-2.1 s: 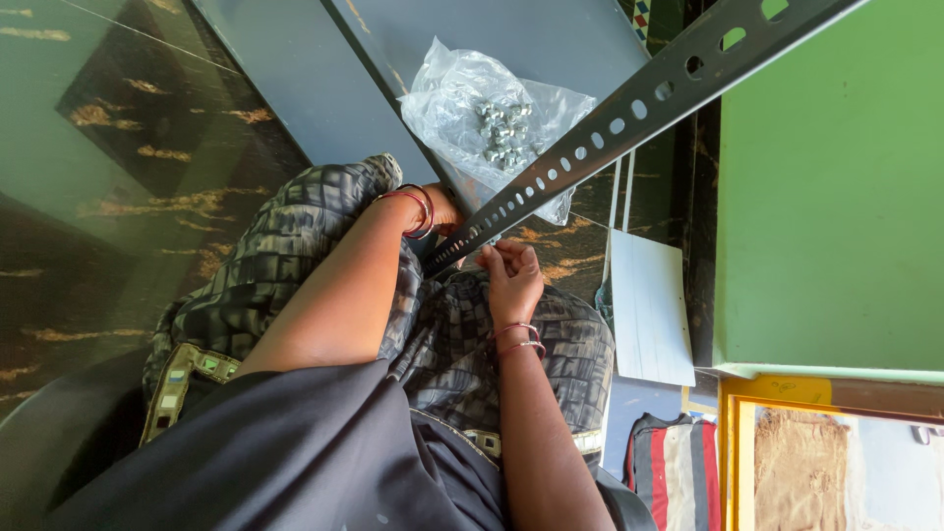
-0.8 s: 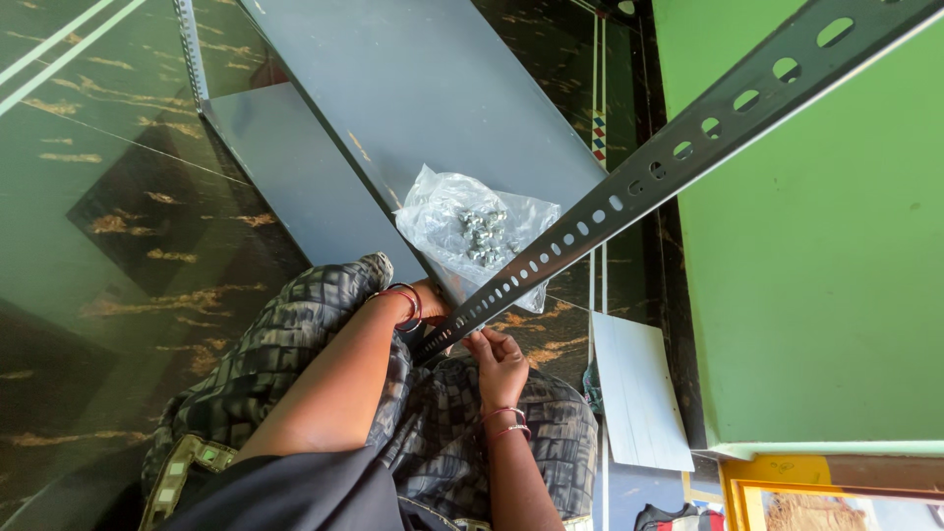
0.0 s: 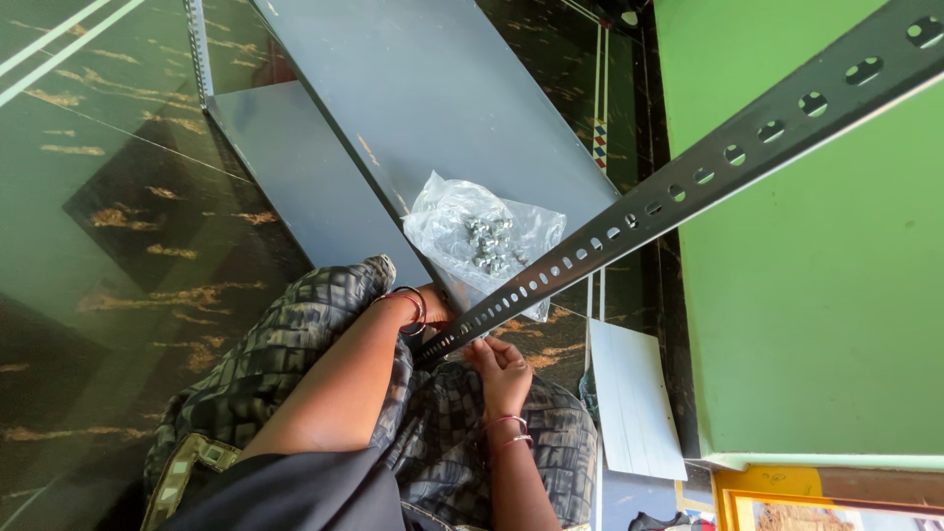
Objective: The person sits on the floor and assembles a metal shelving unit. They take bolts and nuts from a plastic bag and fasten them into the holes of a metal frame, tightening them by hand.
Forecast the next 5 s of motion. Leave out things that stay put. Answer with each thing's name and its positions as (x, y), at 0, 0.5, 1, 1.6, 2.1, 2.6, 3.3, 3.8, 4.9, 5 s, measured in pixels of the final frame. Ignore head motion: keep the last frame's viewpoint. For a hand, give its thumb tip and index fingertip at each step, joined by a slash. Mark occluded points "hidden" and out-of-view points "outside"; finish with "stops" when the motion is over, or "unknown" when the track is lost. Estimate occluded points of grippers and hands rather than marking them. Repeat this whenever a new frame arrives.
left hand: (458, 325)/(449, 326) (456, 325)/(450, 324) (463, 321)/(463, 314) (456, 325)/(449, 324) (458, 318)/(454, 318) (453, 321)/(445, 322) (456, 320)/(452, 318) (458, 319)/(454, 317) (464, 315)/(459, 311) (465, 313)/(461, 308)
right hand: (482, 342)/(481, 339) (480, 343)/(483, 337) (483, 338)/(476, 340) (481, 337)/(485, 340) (481, 336)/(474, 339) (475, 336)/(480, 334) (480, 334)/(477, 338) (486, 329)/(475, 342) (496, 327)/(482, 334) (494, 327)/(487, 330)

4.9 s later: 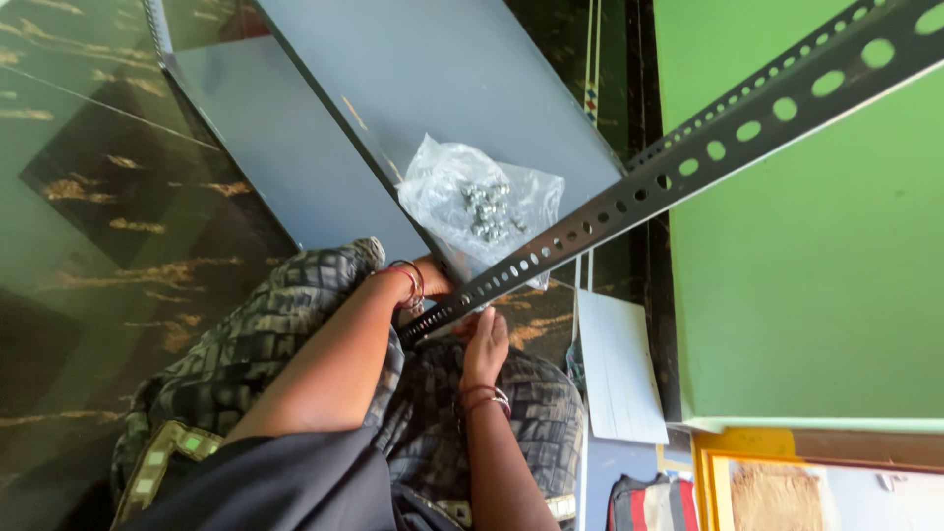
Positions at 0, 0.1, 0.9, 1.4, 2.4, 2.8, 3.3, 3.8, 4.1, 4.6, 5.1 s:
left hand: (456, 299)/(451, 295) (457, 297)/(453, 292) (463, 292)/(460, 286) (463, 293)/(459, 286) (461, 290)/(455, 286) (458, 291)/(452, 289) (469, 291)/(463, 278) (463, 290)/(456, 287) (463, 292)/(457, 290) (464, 289)/(458, 281) (456, 290)/(446, 293)
right hand: (490, 310)/(476, 318) (488, 311)/(480, 314) (482, 304)/(480, 307) (488, 305)/(481, 309) (497, 299)/(478, 312) (498, 296)/(478, 314) (483, 299)/(479, 300) (488, 299)/(479, 308) (482, 299)/(485, 297) (501, 294)/(479, 308) (490, 294)/(475, 309)

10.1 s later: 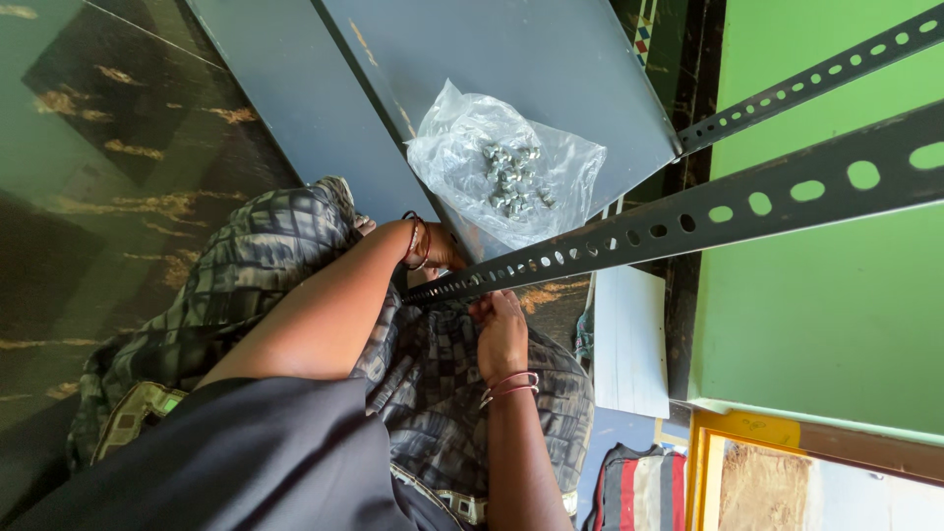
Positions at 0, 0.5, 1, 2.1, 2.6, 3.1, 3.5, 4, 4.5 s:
small silver bolt: hidden hidden hidden hidden hidden hidden (517, 204) (505, 253) (491, 305)
left hand: (466, 276)/(447, 275) (467, 270)/(464, 267) (459, 266)/(465, 260) (460, 282)/(462, 270) (463, 271)/(466, 262) (457, 275)/(456, 268) (463, 279)/(461, 273) (461, 277)/(462, 271) (461, 275)/(454, 278)
right hand: (497, 291)/(490, 296) (510, 288)/(495, 294) (518, 289)/(513, 278) (484, 293)/(479, 282) (493, 288)/(494, 274) (554, 236)/(564, 215) (506, 218)/(520, 193) (584, 195)/(583, 196) (501, 323)/(499, 300)

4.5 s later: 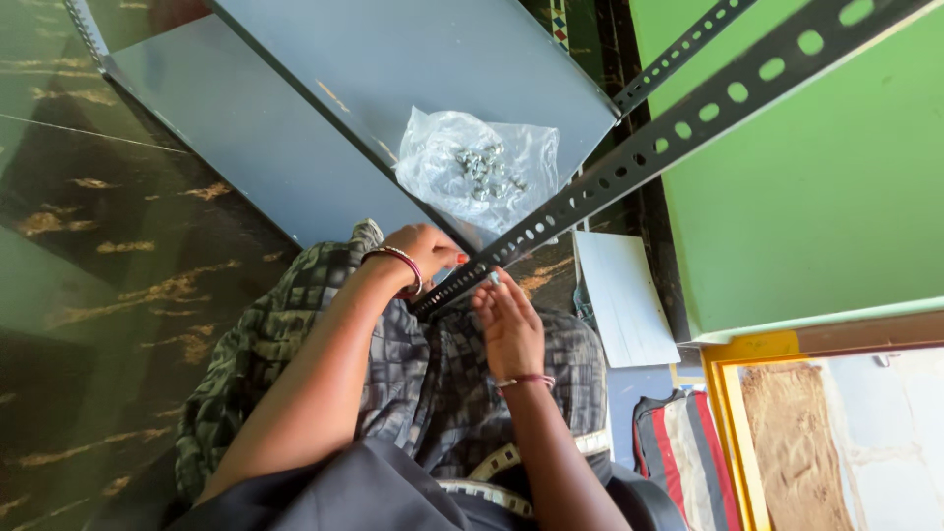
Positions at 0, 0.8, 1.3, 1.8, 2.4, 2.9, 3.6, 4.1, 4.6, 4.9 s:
small silver bolt: (494, 277) (465, 292) (468, 290) (475, 286) (474, 283) (473, 285) (473, 280) (464, 280) (484, 272) (484, 270)
small silver nut: (493, 274) (467, 290) (469, 287) (473, 283) (474, 278) (472, 279) (471, 275) (461, 269) hidden hidden
left hand: (461, 260)/(455, 266) (472, 284)/(463, 280) (468, 278)/(467, 275) (468, 279)/(471, 278) (469, 277)/(475, 269) (467, 280)/(473, 273) (466, 276)/(470, 271) (469, 265)/(458, 275) (468, 242)/(469, 245) (477, 252)/(474, 249)
right hand: (507, 289)/(500, 272) (463, 297)/(470, 289) (480, 289)/(462, 289) (490, 285)/(469, 285) (478, 292)/(480, 282) (483, 287)/(469, 287) (481, 288)/(472, 279) (465, 291)/(474, 280) (482, 279)/(496, 276) (485, 278)/(500, 277)

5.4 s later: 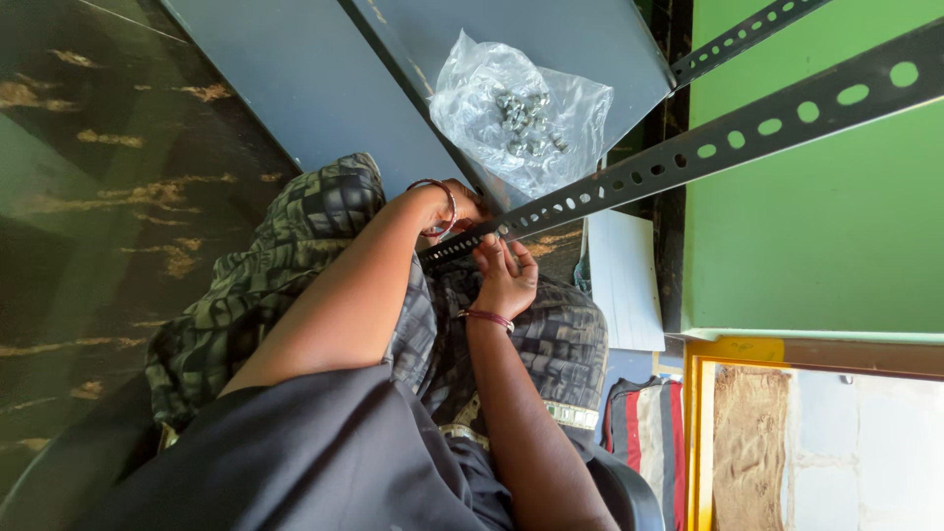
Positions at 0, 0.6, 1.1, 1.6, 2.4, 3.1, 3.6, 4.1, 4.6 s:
left hand: (486, 224)/(480, 225) (483, 226)/(475, 224) (482, 229)/(474, 226) (483, 225)/(476, 225) (468, 200)/(472, 202) (473, 224)/(475, 220) (479, 239)/(478, 237) (485, 242)/(481, 239) (483, 238)/(459, 219)
right hand: (495, 240)/(513, 244) (492, 236)/(507, 244) (489, 237)/(510, 242) (492, 239)/(502, 249) (491, 236)/(505, 238) (492, 235)/(507, 235) (511, 250)/(495, 258) (513, 255)/(504, 253) (502, 224)/(499, 230)

